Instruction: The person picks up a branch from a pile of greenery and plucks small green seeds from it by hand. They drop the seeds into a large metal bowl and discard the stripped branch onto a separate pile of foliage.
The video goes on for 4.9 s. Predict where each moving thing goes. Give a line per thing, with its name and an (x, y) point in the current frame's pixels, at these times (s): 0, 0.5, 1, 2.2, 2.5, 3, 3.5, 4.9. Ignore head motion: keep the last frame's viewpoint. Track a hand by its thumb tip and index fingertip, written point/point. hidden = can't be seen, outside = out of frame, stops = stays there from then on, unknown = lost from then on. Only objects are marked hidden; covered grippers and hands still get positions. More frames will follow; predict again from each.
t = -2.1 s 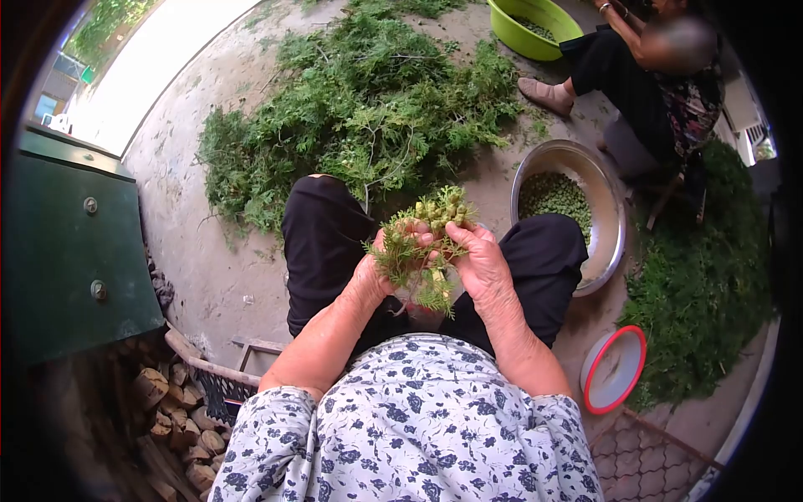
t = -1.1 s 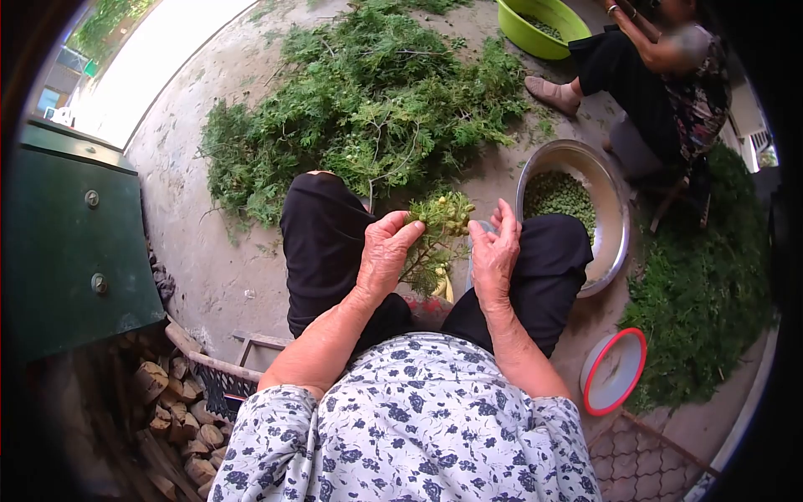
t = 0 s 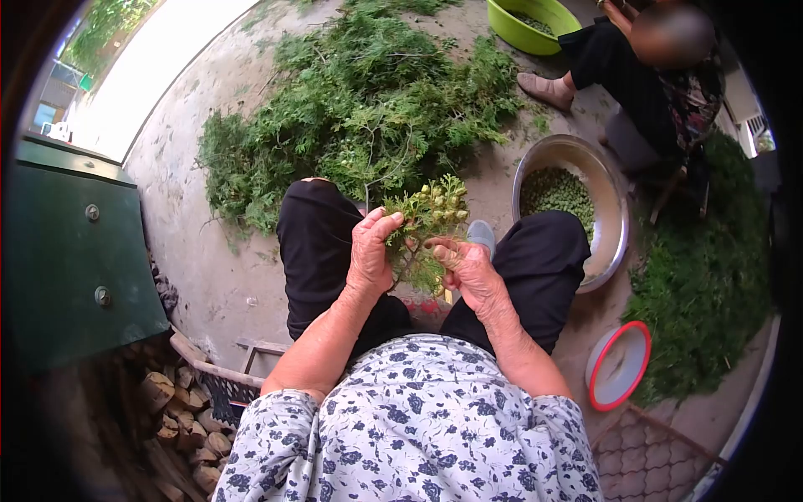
small cypress sprig with green seeds: (423, 232) (434, 226) (434, 224) (424, 236) (426, 236) (428, 249) (422, 244) (426, 240)
left hand: (400, 216)/(400, 216) (435, 238)/(433, 223) (433, 228)/(428, 241) (425, 237)/(419, 249) (427, 241)/(415, 243) (431, 243)/(429, 249) (422, 236)/(422, 239) (435, 235)/(438, 230)
right hand: (439, 243)/(434, 246) (426, 250)/(427, 253) (419, 261)/(416, 256) (430, 238)/(439, 223) (427, 236)/(437, 223) (440, 228)/(440, 227) (507, 208)/(492, 207) (446, 232)/(439, 229)

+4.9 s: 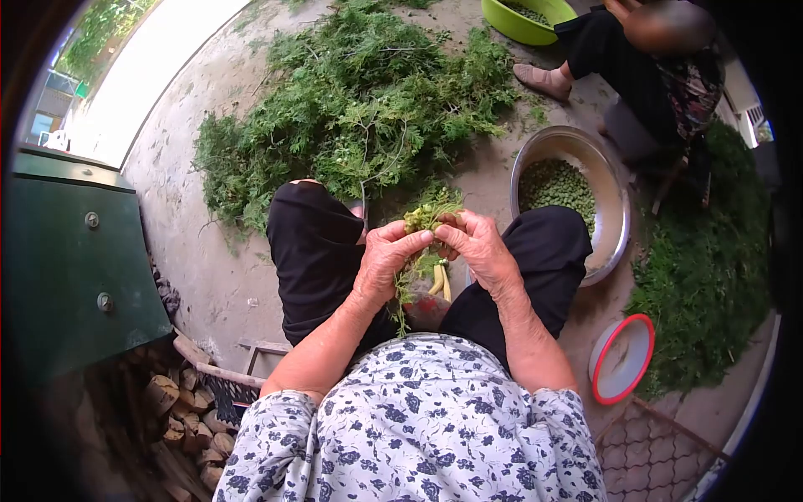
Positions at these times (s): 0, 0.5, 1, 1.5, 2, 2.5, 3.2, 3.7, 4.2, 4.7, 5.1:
left hand: (427, 234)/(431, 228) (432, 244)/(433, 242) (428, 238)/(424, 245) (417, 229)/(415, 233) (421, 232)/(419, 232) (418, 229)/(423, 218) (440, 254)/(417, 252) (443, 260)/(437, 247) (436, 260)/(434, 247) (434, 247)/(434, 250) (426, 241)/(423, 250)
right hand: (438, 230)/(432, 227) (437, 236)/(433, 232) (448, 225)/(437, 226) (426, 241)/(427, 233) (435, 225)/(440, 224) (610, 194)/(618, 180) (426, 255)/(423, 219) (446, 225)/(441, 234) (456, 226)/(449, 221) (458, 216)/(453, 223) (479, 209)/(477, 203)

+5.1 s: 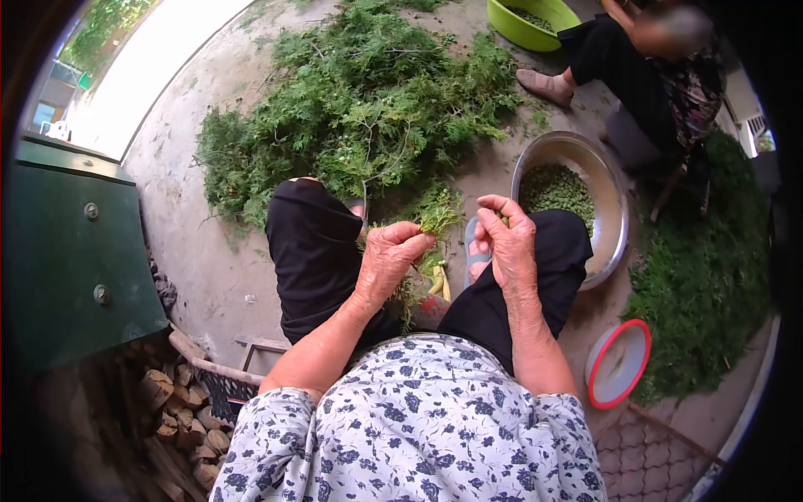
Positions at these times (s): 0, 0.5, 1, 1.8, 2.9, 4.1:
small cypress sprig with green seeds: (423, 236) (424, 239) (416, 221) (409, 214) hidden hidden
left hand: (429, 238)/(426, 248) (432, 245)/(430, 246) (382, 200)/(384, 207) (367, 190)/(374, 192) (273, 78)/(280, 76) (289, 64)/(292, 65)
right hand: (483, 208)/(481, 203) (463, 219)/(456, 225) (618, 213)/(626, 203) (459, 226)/(459, 219) (466, 257)/(469, 254) (434, 206)/(437, 206)

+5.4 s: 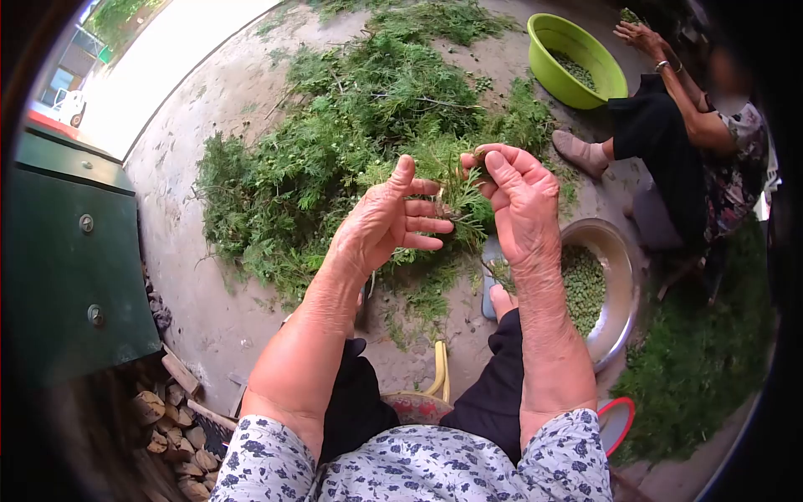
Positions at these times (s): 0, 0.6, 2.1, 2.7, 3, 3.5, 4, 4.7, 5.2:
long-stemmed cypress branch: (459, 195) (431, 199) (437, 203) stops
left hand: (412, 166)/(434, 186) (428, 178)/(423, 154) (450, 182)/(444, 173) (460, 196)/(453, 196) (457, 195)/(450, 192) (449, 182)/(444, 187) (449, 194)/(435, 207) (452, 196)/(449, 191) (449, 181)/(439, 203)
right hand: (495, 153)/(482, 148) (438, 250)/(433, 245) (503, 161)/(507, 154) (455, 177)/(462, 167) (469, 171)/(467, 175) (485, 161)/(473, 154) (458, 181)/(454, 181) (463, 170)/(474, 151) (505, 141)/(490, 151)

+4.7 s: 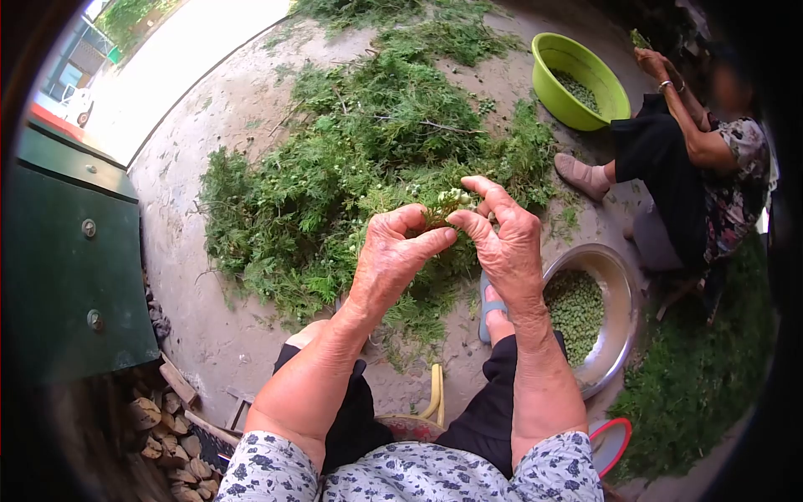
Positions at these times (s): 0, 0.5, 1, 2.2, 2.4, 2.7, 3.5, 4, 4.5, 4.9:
handful of green seeds: hidden (497, 186) (503, 201) (506, 203) (515, 210) (502, 235) (490, 230) (482, 228) (503, 214) (525, 206)
left hand: (449, 235)/(447, 228) (446, 222)/(436, 243) (425, 207)/(433, 219) (430, 220)/(437, 232) (413, 206)/(418, 219) (424, 210)/(428, 228) (417, 209)/(423, 212) (427, 208)/(427, 222) (449, 246)/(458, 213) (449, 239)/(441, 225)
right hand: (461, 211)/(473, 190) (504, 182)/(489, 191) (536, 173)/(499, 184) (509, 186)/(498, 184) (525, 195)/(514, 180) (490, 198)/(476, 196) (465, 227)/(454, 230) (455, 232)/(454, 233) (485, 209)/(483, 205) (505, 193)/(506, 192)

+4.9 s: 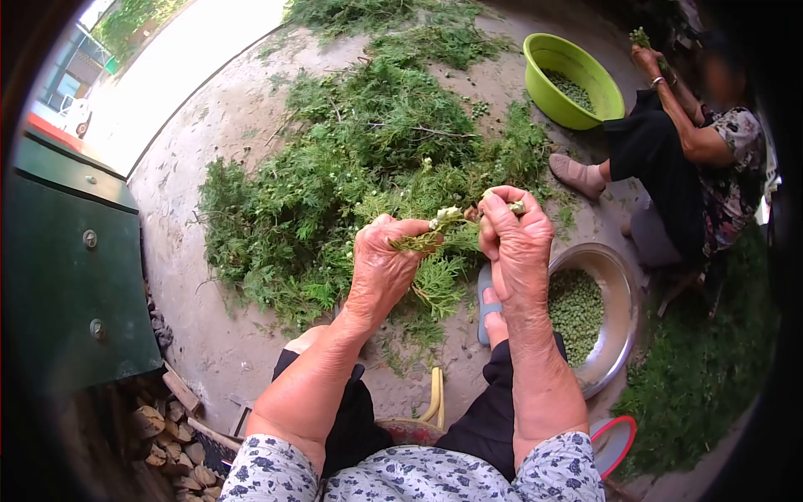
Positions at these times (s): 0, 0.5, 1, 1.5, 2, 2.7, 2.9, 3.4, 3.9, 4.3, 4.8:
long-stemmed cypress branch: (433, 248) (424, 238) (421, 240) (425, 242) (422, 247) (419, 253) (420, 250) (425, 248) (431, 254) (373, 243) (363, 241)
handful of green seeds: (512, 208) (498, 220) (500, 225) (491, 222) (470, 235) (482, 234) (488, 232) (491, 237) (485, 243) (577, 245) (611, 337)
left hand: (438, 244)/(430, 230) (405, 244)/(416, 218) (396, 242)/(405, 215) (407, 250)/(417, 221) (411, 249)/(416, 222) (413, 256)/(416, 231) (407, 256)/(411, 222) (407, 259)/(414, 224) (420, 259)/(428, 236) (390, 223)/(388, 215) (353, 216)/(355, 216)
right hand: (491, 197)/(493, 195) (467, 227)/(465, 216) (512, 185)/(497, 191) (456, 218)/(457, 224) (439, 245)/(439, 223) (486, 204)/(475, 208) (501, 200)/(486, 198) (475, 213)/(466, 206) (478, 215)/(473, 218) (583, 215)/(574, 213) (623, 315)/(620, 312)

